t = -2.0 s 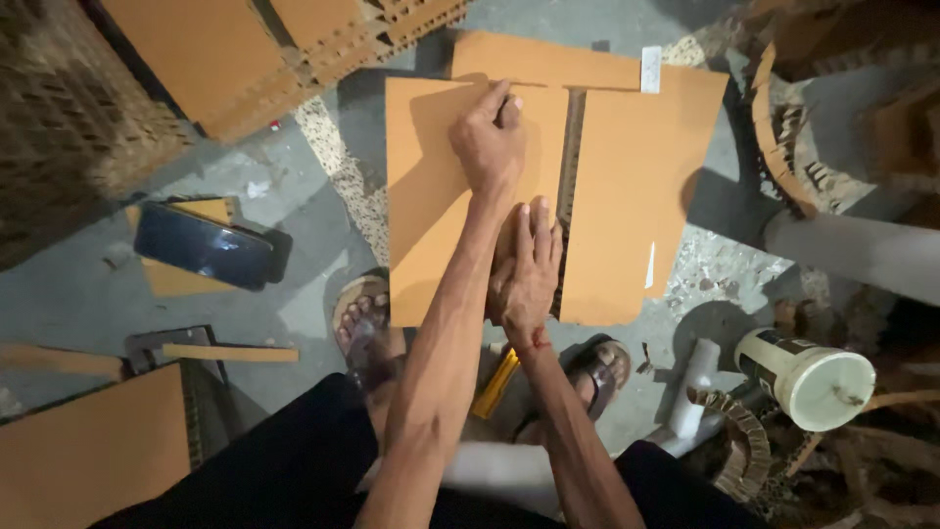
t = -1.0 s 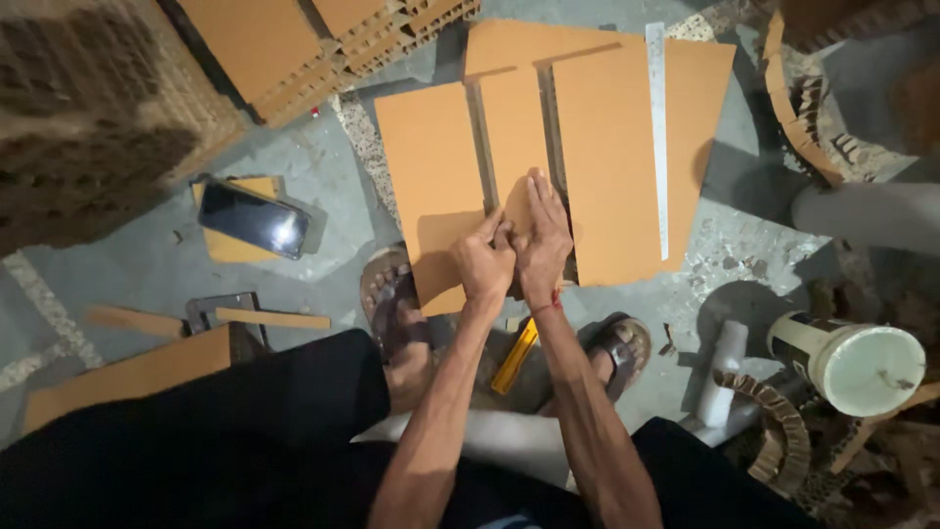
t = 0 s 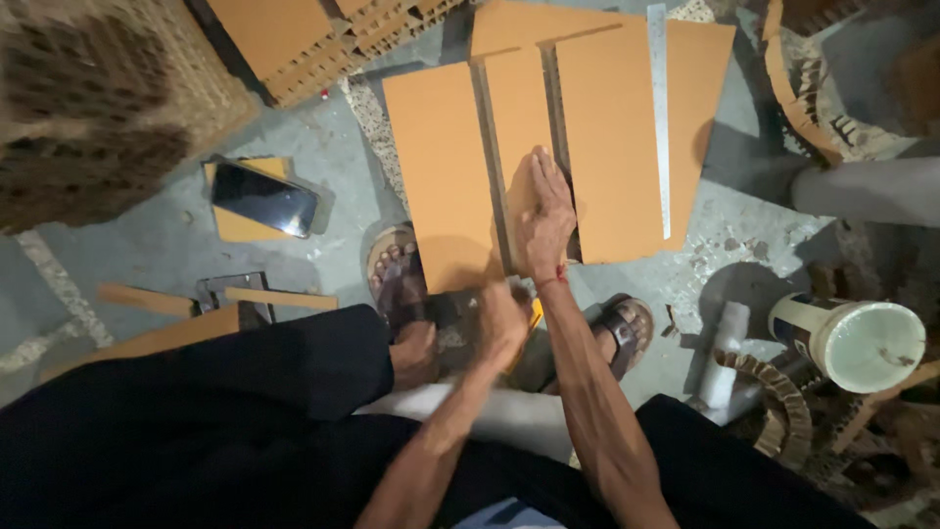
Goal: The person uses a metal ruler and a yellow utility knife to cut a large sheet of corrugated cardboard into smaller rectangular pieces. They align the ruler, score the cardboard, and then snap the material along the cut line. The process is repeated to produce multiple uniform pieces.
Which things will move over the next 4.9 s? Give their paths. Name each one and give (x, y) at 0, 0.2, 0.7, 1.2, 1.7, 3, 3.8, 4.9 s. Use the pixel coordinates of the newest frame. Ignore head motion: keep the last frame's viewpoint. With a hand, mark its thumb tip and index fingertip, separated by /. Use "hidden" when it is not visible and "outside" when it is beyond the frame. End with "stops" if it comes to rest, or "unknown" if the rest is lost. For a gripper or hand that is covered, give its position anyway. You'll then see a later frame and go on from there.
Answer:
grooved honeycomb cardboard panel: (524, 157) (516, 156) (515, 162) (526, 159) (526, 150) (532, 145) (540, 138) (558, 112)
left hand: (527, 294)/(522, 300) (552, 309)/(547, 313) (438, 195)/(388, 179) (477, 178)/(431, 142) (513, 159)/(452, 124) (508, 176)/(460, 110) (514, 189)/(465, 117) (452, 128)/(442, 94)
right hand: (535, 212)/(534, 156) (533, 210)/(530, 155) (534, 207)/(528, 154) (530, 193)/(532, 153) (502, 186)/(525, 143) (557, 187)/(610, 109) (547, 181)/(614, 113) (646, 215)/(663, 200)

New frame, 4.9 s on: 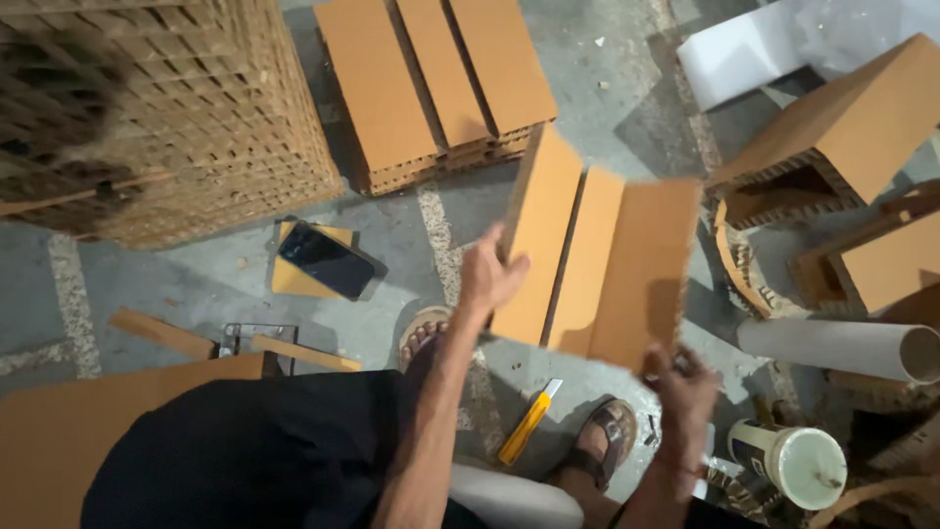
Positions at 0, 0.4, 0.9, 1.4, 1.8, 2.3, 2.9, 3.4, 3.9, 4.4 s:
grooved honeycomb cardboard panel: (587, 257) (479, 69) (473, 104) stops
plain flat cardboard sheet: (676, 204) (676, 204) (613, 248) (617, 243) (617, 241) (621, 240) (620, 243) (614, 243) (617, 245) (615, 255)
metal ruler: (651, 268) (651, 268) (651, 268) (651, 256) (653, 255) (646, 255) (642, 251) (641, 251) (641, 251) (639, 264)
left hand: (524, 256)/(515, 230) (395, 92)/(315, 43) (527, 332)/(534, 258) (530, 344)/(529, 259) (533, 341)/(530, 259) (546, 341)/(534, 257) (548, 342)/(533, 258) (543, 342)/(528, 271) (554, 342)/(537, 259) (553, 346)/(537, 263)
right hand: (657, 344)/(665, 335) (604, 187)/(610, 178) (631, 316)/(646, 304) (646, 324)/(652, 311) (650, 322)/(655, 309) (637, 320)/(643, 308) (617, 314)/(627, 306) (556, 247)/(590, 226) (614, 317)/(633, 311) (608, 349)/(597, 354)

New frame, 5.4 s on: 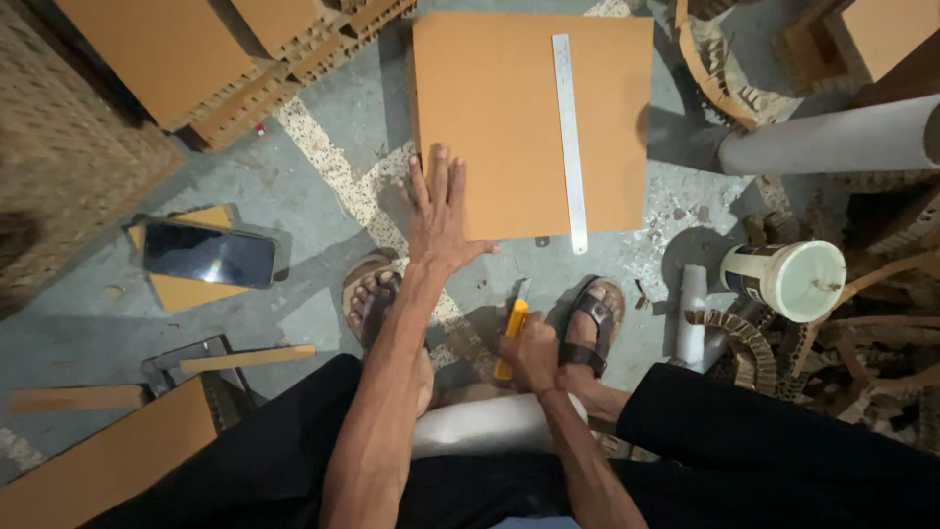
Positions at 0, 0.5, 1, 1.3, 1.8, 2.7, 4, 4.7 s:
metal ruler: (570, 143) (570, 143) (570, 143) (570, 143) (570, 143) (570, 143) (484, 132) (477, 136)
yellow utility knife: (513, 335) (533, 152) (512, 83) (512, 81) (514, 96) (507, 283) (544, 238) (588, 74)
left hand: (495, 254)/(455, 163) (484, 260)/(479, 159) (477, 257)/(477, 165) (477, 254)/(479, 168) (480, 258)/(480, 169) (483, 254)/(481, 169) (516, 228)/(505, 160) (517, 238)/(506, 159)
right hand: (497, 332)/(528, 324) (522, 162)/(541, 134) (506, 83)/(518, 49) (507, 76)/(513, 46) (510, 92)/(505, 81) (503, 288)/(511, 258) (537, 223)/(551, 215) (582, 68)/(590, 42)

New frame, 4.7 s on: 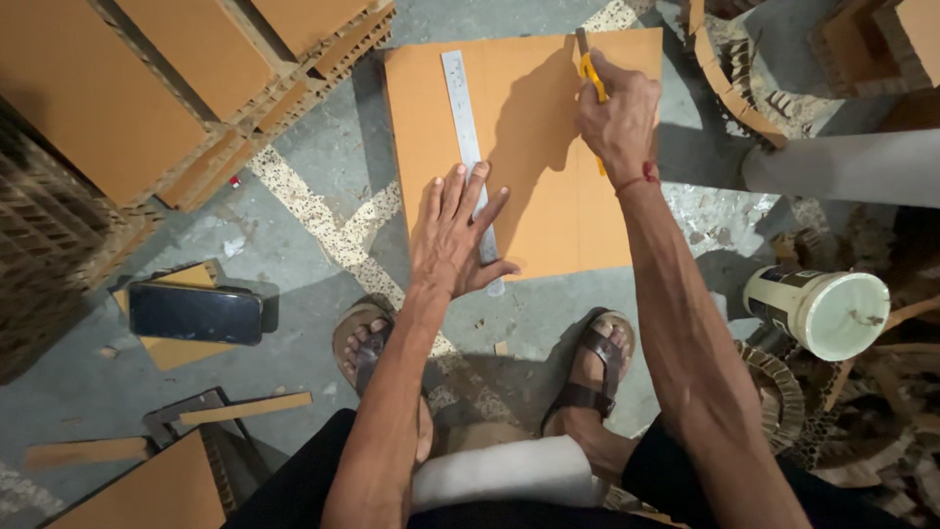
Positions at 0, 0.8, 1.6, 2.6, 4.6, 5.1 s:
plain flat cardboard sheet: (526, 159) (516, 160) (516, 160) (527, 156) (500, 190) (500, 190)
metal ruler: (473, 169) (473, 169) (473, 169) (473, 169) (502, 208) (502, 201)
yellow utility knife: (593, 88) (579, 80) (577, 305) (538, 296) stops
left hand: (516, 273)/(501, 188) (551, 285)/(552, 197) (536, 266)/(543, 207) (470, 202)/(443, 153) unknown
right hand: (586, 82)/(596, 50) (577, 90)/(577, 76) (572, 305)/(573, 285) (514, 291)/(526, 288) (512, 275)/(521, 255) (515, 274)/(523, 256)

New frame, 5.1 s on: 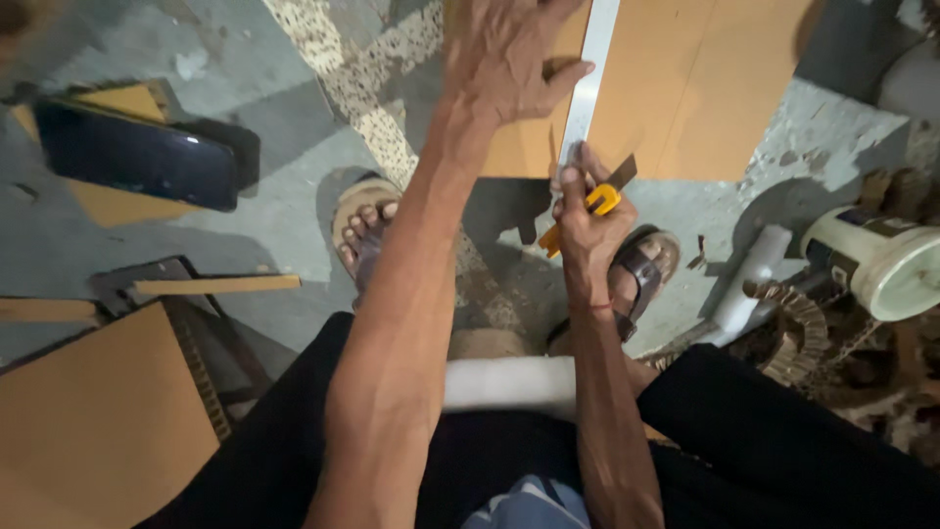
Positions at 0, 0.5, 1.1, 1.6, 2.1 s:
metal ruler: (590, 66) (592, 52) stops

